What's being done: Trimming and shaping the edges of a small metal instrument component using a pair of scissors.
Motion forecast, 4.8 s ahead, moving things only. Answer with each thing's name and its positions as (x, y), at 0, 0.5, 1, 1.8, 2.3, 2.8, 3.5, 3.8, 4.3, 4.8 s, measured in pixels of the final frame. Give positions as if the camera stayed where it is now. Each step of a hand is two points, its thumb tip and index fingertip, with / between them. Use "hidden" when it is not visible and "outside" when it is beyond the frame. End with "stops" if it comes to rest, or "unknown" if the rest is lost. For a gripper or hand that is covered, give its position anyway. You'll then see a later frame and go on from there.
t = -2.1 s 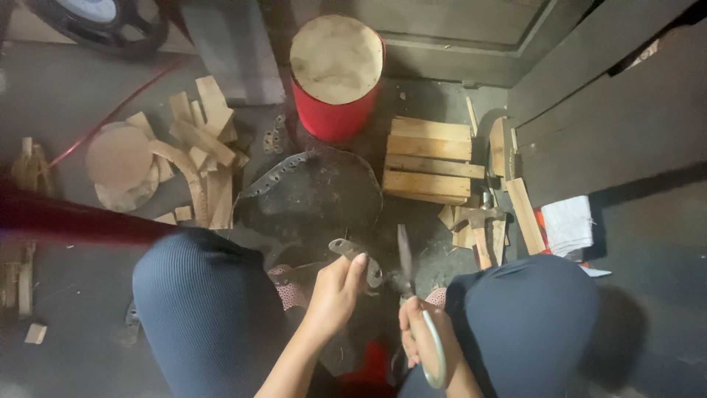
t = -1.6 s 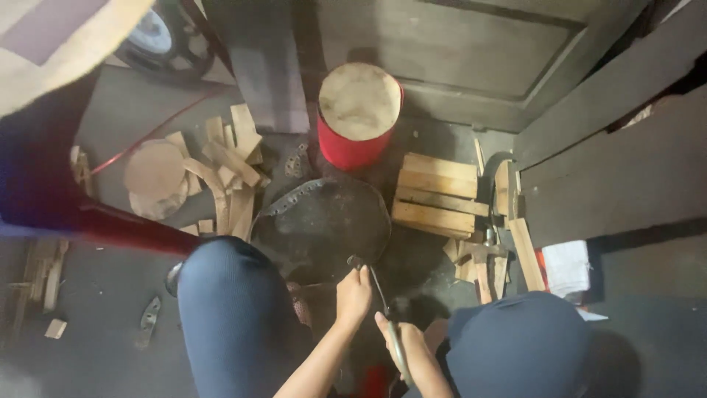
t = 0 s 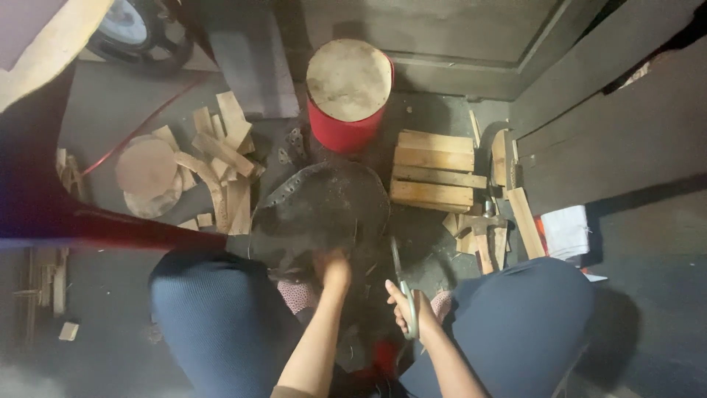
scissors with pale green handles: (403, 287) (428, 270) (458, 262) (436, 273) (419, 265) (432, 261) (477, 263) (438, 267) (396, 282) (398, 277)
long perforated metal strip: (294, 182) (326, 209) (338, 206) (336, 233) (329, 225) (328, 241) (333, 216) (338, 197) (338, 180) (331, 179)
left hand: (340, 252)/(334, 255) (351, 253)/(355, 260) (396, 300)/(391, 304) (396, 276)/(398, 292) (365, 247)/(372, 251) (395, 271)/(402, 262) (395, 284)/(392, 282) (366, 242)/(364, 241) (342, 221)/(344, 231) (343, 238)/(338, 248)
right hand: (386, 282)/(390, 305) (413, 269)/(405, 283) (431, 265)/(427, 269) (417, 271)/(417, 268) (422, 259)/(399, 276) (401, 271)/(405, 269) (442, 257)/(455, 267) (444, 268)/(403, 276) (401, 290)/(381, 296) (393, 282)/(387, 292)

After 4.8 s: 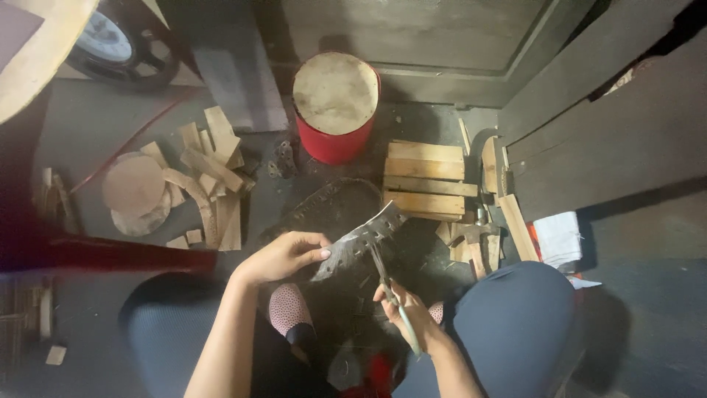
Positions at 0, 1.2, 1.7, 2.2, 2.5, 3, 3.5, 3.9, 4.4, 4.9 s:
scissors with pale green handles: (389, 291) (382, 302) stops
left hand: (331, 254)/(327, 264) (338, 268)/(342, 280) (343, 274)/(345, 285) (344, 273)/(350, 283) (344, 274)/(347, 283) (344, 272)/(352, 282) (346, 273)/(351, 285) (345, 274)/(348, 286) (341, 276)/(351, 282) (348, 281)/(343, 292)
right hand: (384, 296)/(378, 306) (386, 311)/(374, 315) (374, 313)/(367, 305) (381, 311)/(370, 308) (373, 313)/(383, 317) (376, 311)/(374, 309) (379, 308)/(370, 298) (376, 304)/(375, 315) (372, 307)/(387, 325) (372, 305)/(375, 323)

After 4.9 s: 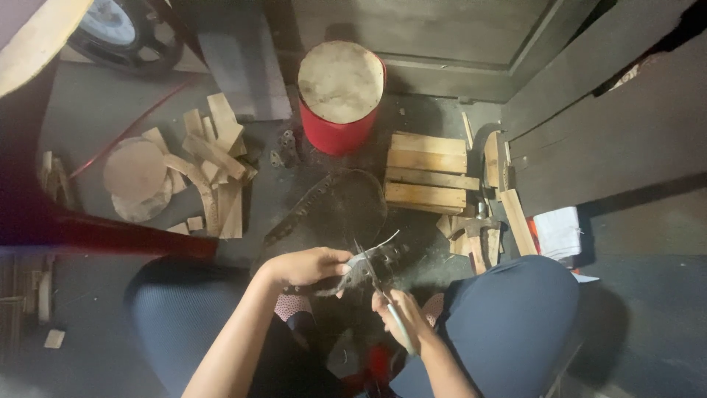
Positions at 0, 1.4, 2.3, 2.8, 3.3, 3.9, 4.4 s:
scissors with pale green handles: (382, 294) (374, 299) (379, 305) (373, 302) (374, 322) (369, 318) (364, 320)
long perforated metal strip: (309, 196) (302, 207) (275, 206) (215, 170) (192, 142) (187, 153) (186, 147)
small rectangular metal plate with holes: hidden (382, 257) (398, 272) (407, 281) stops
left hand: (351, 269)/(345, 281) (351, 279)/(351, 283) (253, 190)/(249, 190) (200, 109)/(202, 108) (237, 175)/(238, 159) (302, 218)/(292, 218) (264, 211)/(263, 223)
right hand: (374, 295)/(376, 313) (364, 293)/(376, 329) (368, 293)/(380, 315) (363, 302)/(375, 314) (385, 317)/(384, 328) (387, 317)/(384, 328) (381, 315)/(380, 324)

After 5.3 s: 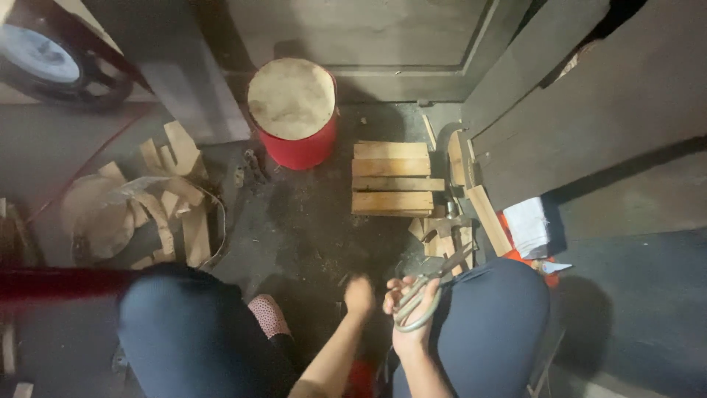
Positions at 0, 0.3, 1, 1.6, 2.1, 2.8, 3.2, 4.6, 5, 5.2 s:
scissors with pale green handles: (429, 283) (397, 282) (407, 255) (414, 262) (397, 272) (387, 285) (404, 268) (370, 299) stops
small rectangular metal plate with holes: (351, 281) (339, 236) (354, 281) (356, 264) (357, 265) (353, 271) (344, 261) (321, 262) (319, 262) (315, 261)
left hand: (363, 285)/(367, 282) (335, 250)/(332, 244) (335, 275)/(344, 270) (350, 257)/(356, 277) (346, 265)/(348, 278) (341, 264)/(349, 280) (353, 264)/(355, 274) (340, 267)/(339, 273) (335, 264)/(337, 269) (328, 262)/(335, 266)
right hand: (437, 282)/(406, 282) (385, 282)/(383, 285) (380, 264)/(383, 264) (379, 270)/(386, 280) (376, 270)/(385, 274) (368, 280)/(380, 277) (381, 273)/(374, 279) (364, 306)/(353, 316) (365, 304)/(366, 320) (362, 302)/(363, 321)

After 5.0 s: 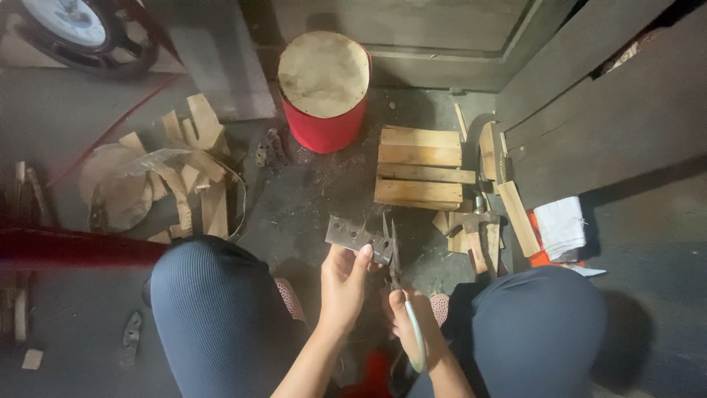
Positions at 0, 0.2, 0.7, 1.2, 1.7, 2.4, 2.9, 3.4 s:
scissors with pale green handles: (399, 287) (397, 288) (396, 286) (402, 285) (399, 290) (403, 293) (402, 298) (422, 282)
right hand: (394, 291)/(391, 309) (391, 290)/(388, 310) (398, 288)/(392, 313) (402, 288)/(395, 319) (395, 292)/(390, 318) (405, 302)/(388, 311) (395, 300)/(411, 326) (425, 282)/(398, 305)

